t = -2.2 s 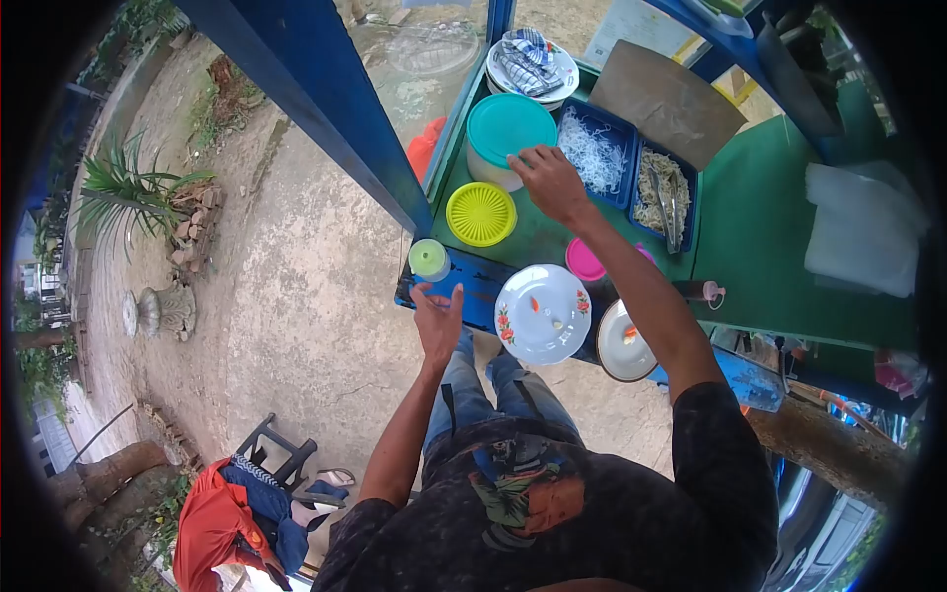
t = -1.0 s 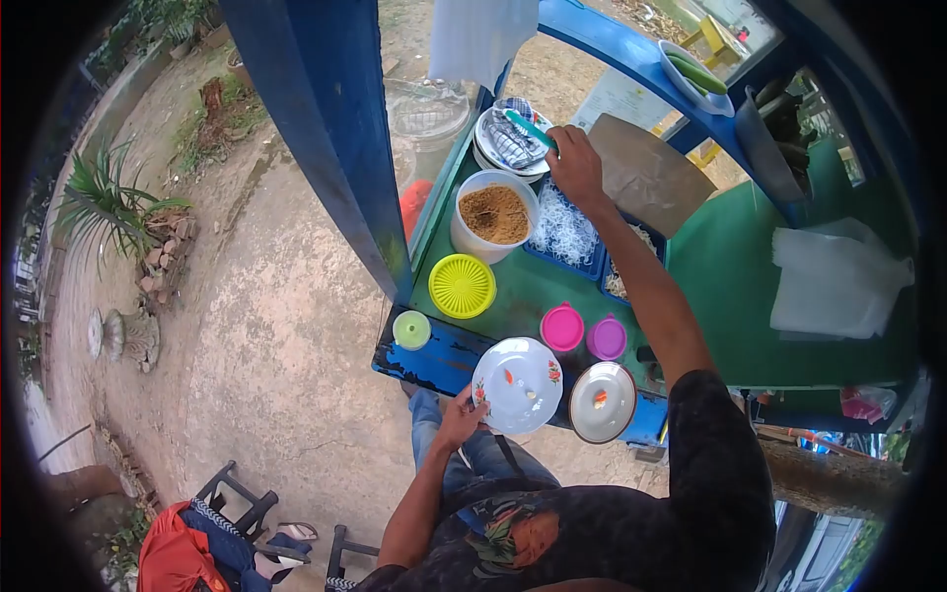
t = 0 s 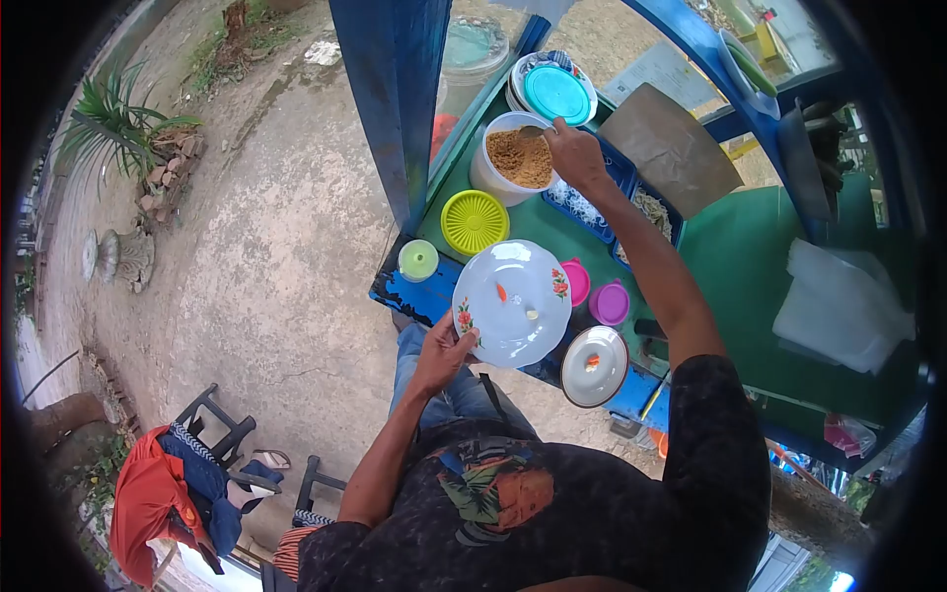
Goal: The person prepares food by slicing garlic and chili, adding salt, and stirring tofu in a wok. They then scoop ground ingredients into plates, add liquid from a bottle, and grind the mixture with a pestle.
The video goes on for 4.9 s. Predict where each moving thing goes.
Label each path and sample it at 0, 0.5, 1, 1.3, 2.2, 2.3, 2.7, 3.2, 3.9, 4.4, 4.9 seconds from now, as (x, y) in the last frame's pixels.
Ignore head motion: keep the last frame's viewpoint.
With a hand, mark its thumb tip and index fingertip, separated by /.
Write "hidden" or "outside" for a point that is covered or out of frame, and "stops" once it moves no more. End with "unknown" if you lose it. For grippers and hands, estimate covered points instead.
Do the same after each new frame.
white floral plate: (512, 303) (508, 303) (510, 293) (518, 276) (517, 253) (519, 254) (519, 252) (521, 238) (518, 220) (519, 255) (518, 244)
metal spoon: (536, 132) (532, 153) (529, 174) (532, 164) (531, 165) (531, 165) (530, 166) (552, 152) (564, 148) (549, 153) (537, 158)
left hand: (479, 331)/(475, 304) (475, 331)/(473, 303) (480, 322)/(474, 290) (485, 307)/(480, 278) (487, 284)/(480, 257) (488, 287)/(480, 259) (488, 284)/(482, 257) (491, 269)/(485, 247) (487, 252)/(479, 229) (487, 287)/(482, 264) (487, 274)/(481, 250)
right hand: (554, 144)/(553, 139) (551, 163)/(554, 162) (531, 169)/(536, 172) (533, 163)/(533, 161) (539, 160)/(546, 160) (539, 163)/(545, 164) (533, 165)/(544, 164) (560, 153)/(562, 155) (592, 162)/(587, 155) (529, 159)/(534, 160) (541, 156)/(540, 159)

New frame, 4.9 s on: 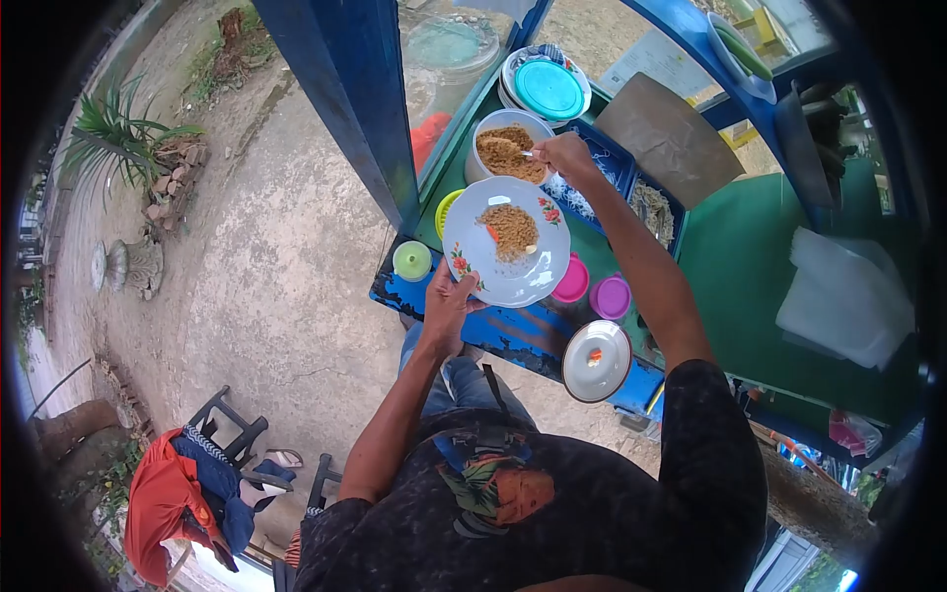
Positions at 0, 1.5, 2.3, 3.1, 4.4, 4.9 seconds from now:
white floral plate: (506, 241) (502, 254) (515, 228) (517, 330) (507, 319) (507, 319)
brown-rimmed plate: (596, 360) (596, 360) (596, 360) (596, 360) (603, 360) (530, 311)
metal spoon: (528, 154) (521, 161) (553, 171) (602, 267) (573, 180) hidden
left hand: (478, 273)/(472, 249) (474, 282)/(472, 256) (487, 255)/(482, 232) (486, 358)/(481, 334) (577, 372)/(578, 345) (491, 337)/(495, 304)
right hand: (532, 152)/(531, 155) (522, 158)/(523, 159) (573, 178)/(569, 177) (620, 297)/(618, 288) (593, 201)/(590, 198) (527, 150)/(523, 146)

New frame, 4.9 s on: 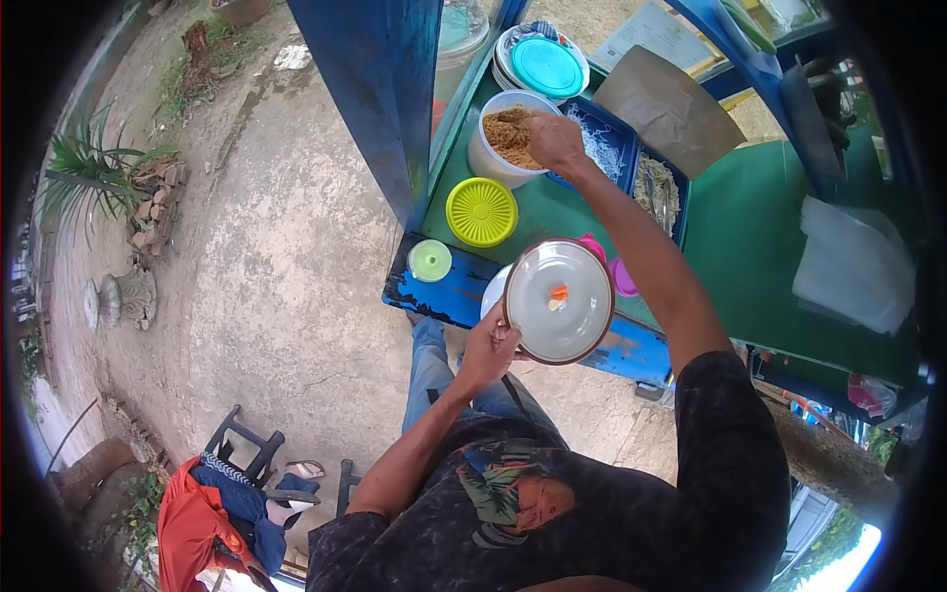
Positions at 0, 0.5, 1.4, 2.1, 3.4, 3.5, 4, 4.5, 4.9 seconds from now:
brown-rimmed plate: (558, 300) (517, 232) (528, 197) (513, 212) (526, 189) (520, 195) (501, 216) (512, 214) (524, 196)
metal spoon: hidden hidden (568, 134) (516, 122) (550, 137) (551, 114) (543, 123) (537, 131) (549, 146)
left hand: (522, 332)/(521, 297) (483, 266)/(483, 237) (491, 230)/(491, 206) (473, 250)/(474, 220) (491, 223)/(490, 198) (483, 231)/(483, 206) (461, 254)/(462, 231) (474, 252)/(475, 227) (487, 230)/(486, 206)
right hand: (536, 133)/(531, 128) (528, 138)/(534, 142) (586, 136)/(584, 138) (536, 123)/(537, 120) (590, 149)/(585, 144) (593, 128)/(588, 123) (519, 137)/(525, 140) (544, 131)/(552, 139) (587, 154)/(588, 147)

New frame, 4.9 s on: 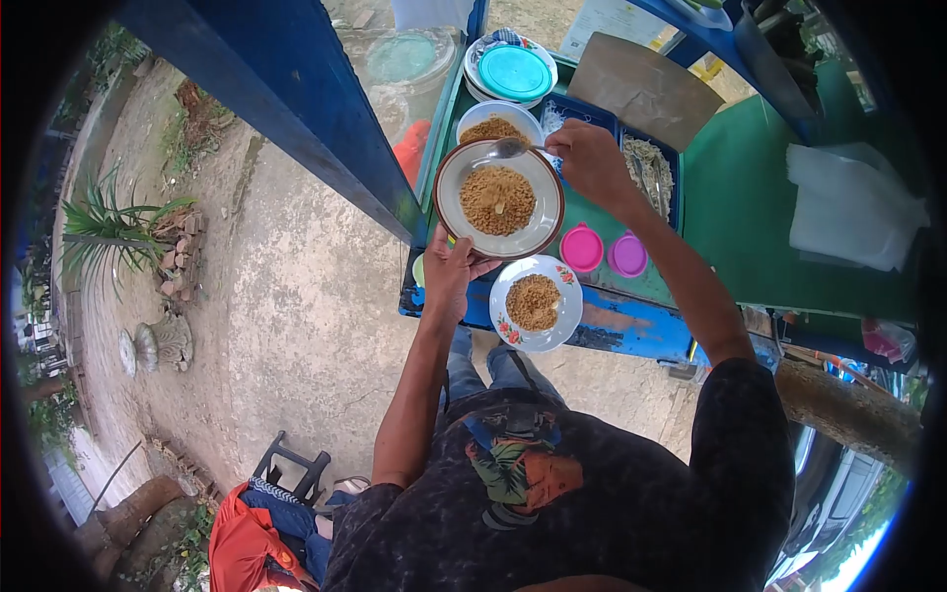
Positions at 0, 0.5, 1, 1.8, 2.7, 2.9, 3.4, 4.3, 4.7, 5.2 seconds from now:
teal round container lid: (513, 71) (513, 71) (513, 71) (513, 71) (520, 77) (535, 80) (497, 134) stops
brown-rimmed plate: (499, 200) (485, 222) (489, 214) (489, 219) (498, 285) (504, 295) (511, 308) (568, 335) (645, 346) (654, 329)
metal spoon: (524, 148) (484, 146) (522, 134) (536, 128) (482, 140) (482, 140) hidden hidden hidden hidden
left hand: (470, 235)/(468, 214) (454, 260)/(455, 243) (459, 249)/(459, 229) (452, 260)/(452, 235) (462, 335)/(453, 308) (469, 345)/(460, 316) (475, 356)/(469, 330) (523, 365)/(526, 344) (518, 346)/(509, 344) (539, 347)/(531, 338)
right hand: (549, 150)/(550, 143) (499, 139)/(509, 138) (539, 138)/(540, 143) (567, 138)/(564, 141) (540, 88)/(546, 93) (559, 96)/(563, 98) (499, 129)/(521, 94) (614, 325)/(610, 310) (666, 359)/(668, 350) (671, 344)/(672, 338)

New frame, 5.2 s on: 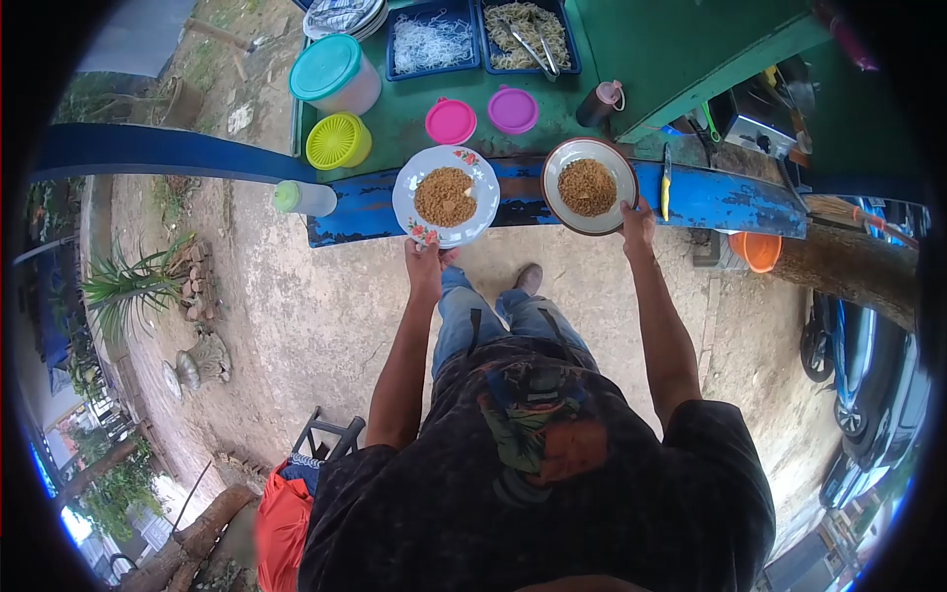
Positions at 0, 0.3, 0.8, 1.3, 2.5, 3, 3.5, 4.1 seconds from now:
white floral plate: (445, 197) (471, 191) stops
clear squeeze bottle with green cap: (306, 198) (306, 198) (306, 198) (303, 197) (636, 203) stops
left hand: (435, 237)/(428, 231) (460, 234)/(452, 227) (455, 222)/(448, 219) (409, 281)/(413, 277) (388, 380)/(387, 378) (387, 373)/(388, 371) (387, 375)/(387, 373) (387, 355)/(389, 352)
right hand: (621, 200)/(624, 195) (624, 197)/(624, 198) (587, 223)/(591, 223) (291, 221)/(296, 179) (628, 224)/(635, 193) (639, 212)/(633, 184) (644, 218)/(645, 204) (639, 214)/(638, 196)

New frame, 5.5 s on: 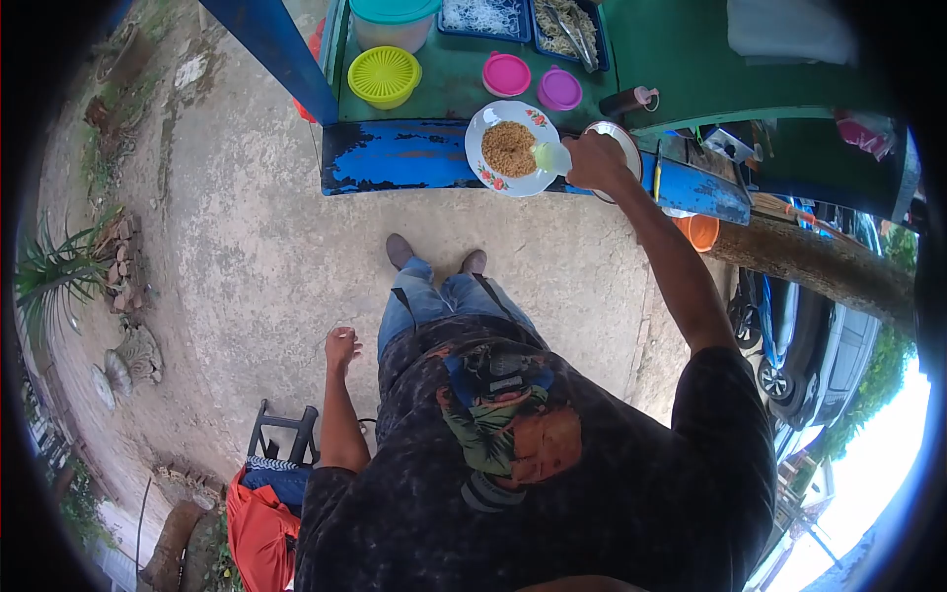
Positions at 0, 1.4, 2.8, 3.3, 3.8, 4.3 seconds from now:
clear squeeze bottle with green cap: (564, 160) (551, 173) (653, 201) (658, 215) (563, 191) (567, 199)
left hand: (353, 330)/(354, 331) (328, 288)/(327, 288) (420, 305)/(413, 304) (450, 288)/(442, 285) (438, 271)/(430, 267) (475, 251)/(465, 243)
right hand: (579, 173)/(574, 157) (568, 185)/(567, 169) (650, 213)/(654, 197) (652, 225)/(653, 203) (561, 208)/(563, 180) (562, 212)/(565, 182)

